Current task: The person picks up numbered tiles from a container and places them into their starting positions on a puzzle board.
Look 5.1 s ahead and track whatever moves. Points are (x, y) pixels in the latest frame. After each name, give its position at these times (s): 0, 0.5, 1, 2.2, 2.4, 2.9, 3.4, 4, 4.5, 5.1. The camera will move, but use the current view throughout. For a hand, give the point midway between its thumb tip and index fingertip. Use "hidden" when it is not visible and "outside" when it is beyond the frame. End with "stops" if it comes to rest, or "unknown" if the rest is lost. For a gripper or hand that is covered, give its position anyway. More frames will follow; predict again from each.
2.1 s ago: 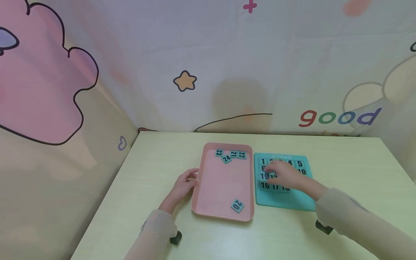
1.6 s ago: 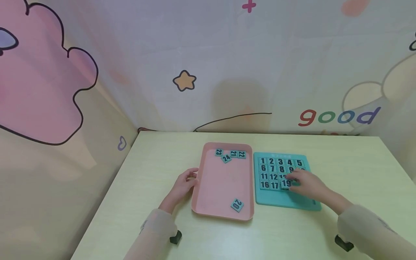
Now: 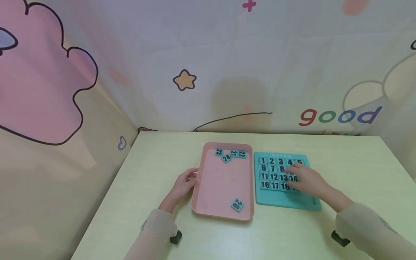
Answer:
teal number tile 20: (237, 205) (237, 205) (237, 205) (235, 201) (235, 200) (234, 200) (237, 195) (268, 176) (291, 178) (304, 186)
right hand: (281, 175) (256, 180) (241, 189) (236, 195) (234, 194) (237, 197) (240, 191) (267, 173) (289, 175) (301, 182)

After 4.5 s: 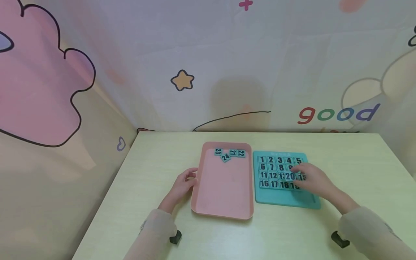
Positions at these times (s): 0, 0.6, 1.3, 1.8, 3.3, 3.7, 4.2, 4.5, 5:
teal number tile 20: (290, 176) (303, 184) (305, 187) stops
teal number tile 21: (233, 152) (233, 152) (233, 152) (233, 152) (232, 153) (232, 154) (232, 162) stops
right hand: (288, 173) (300, 181) (302, 184) (290, 170) (232, 155) (230, 153) (231, 159) stops

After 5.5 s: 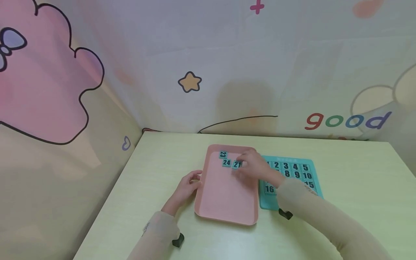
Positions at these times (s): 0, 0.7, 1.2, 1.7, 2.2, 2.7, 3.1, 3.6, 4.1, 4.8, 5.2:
teal number tile 21: (237, 165) (268, 175) (271, 194) (270, 198) stops
right hand: (237, 162) (265, 174) (268, 190) (267, 194) (266, 194) (256, 170) (248, 159) (246, 157) stops

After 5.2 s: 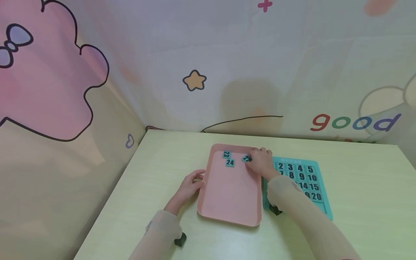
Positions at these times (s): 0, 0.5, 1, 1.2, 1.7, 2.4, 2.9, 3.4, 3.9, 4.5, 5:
teal number tile 22: (247, 159) (250, 157) (260, 165) (267, 173) (285, 193) (285, 201) stops
right hand: (247, 157) (248, 155) (259, 163) (267, 170) (283, 189) (282, 198) (274, 187) (255, 167) (235, 154) (230, 152) (225, 159)

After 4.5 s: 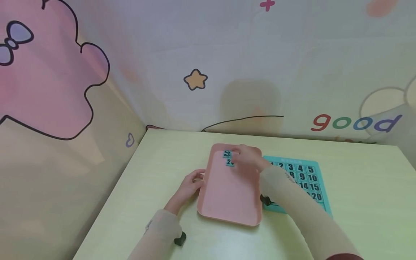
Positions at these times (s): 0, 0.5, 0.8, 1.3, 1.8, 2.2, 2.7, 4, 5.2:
teal number tile 23: (227, 155) (225, 154) (224, 159) (219, 173) (218, 171) (219, 170) (219, 168) (274, 183) (297, 202)
right hand: (231, 151) (226, 158) (224, 161) (220, 169) (218, 169) (222, 169) (224, 168) (271, 180) (294, 198)

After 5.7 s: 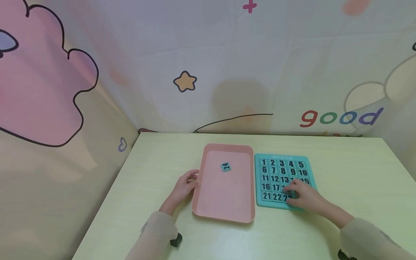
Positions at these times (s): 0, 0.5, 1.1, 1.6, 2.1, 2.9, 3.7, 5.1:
teal number tile 24: (226, 167) (226, 167) (226, 167) (226, 167) (225, 167) (225, 168) (235, 169) (301, 196)
right hand: (281, 191) (258, 173) (239, 163) (228, 163) (227, 165) (226, 164) (236, 167) (297, 192)

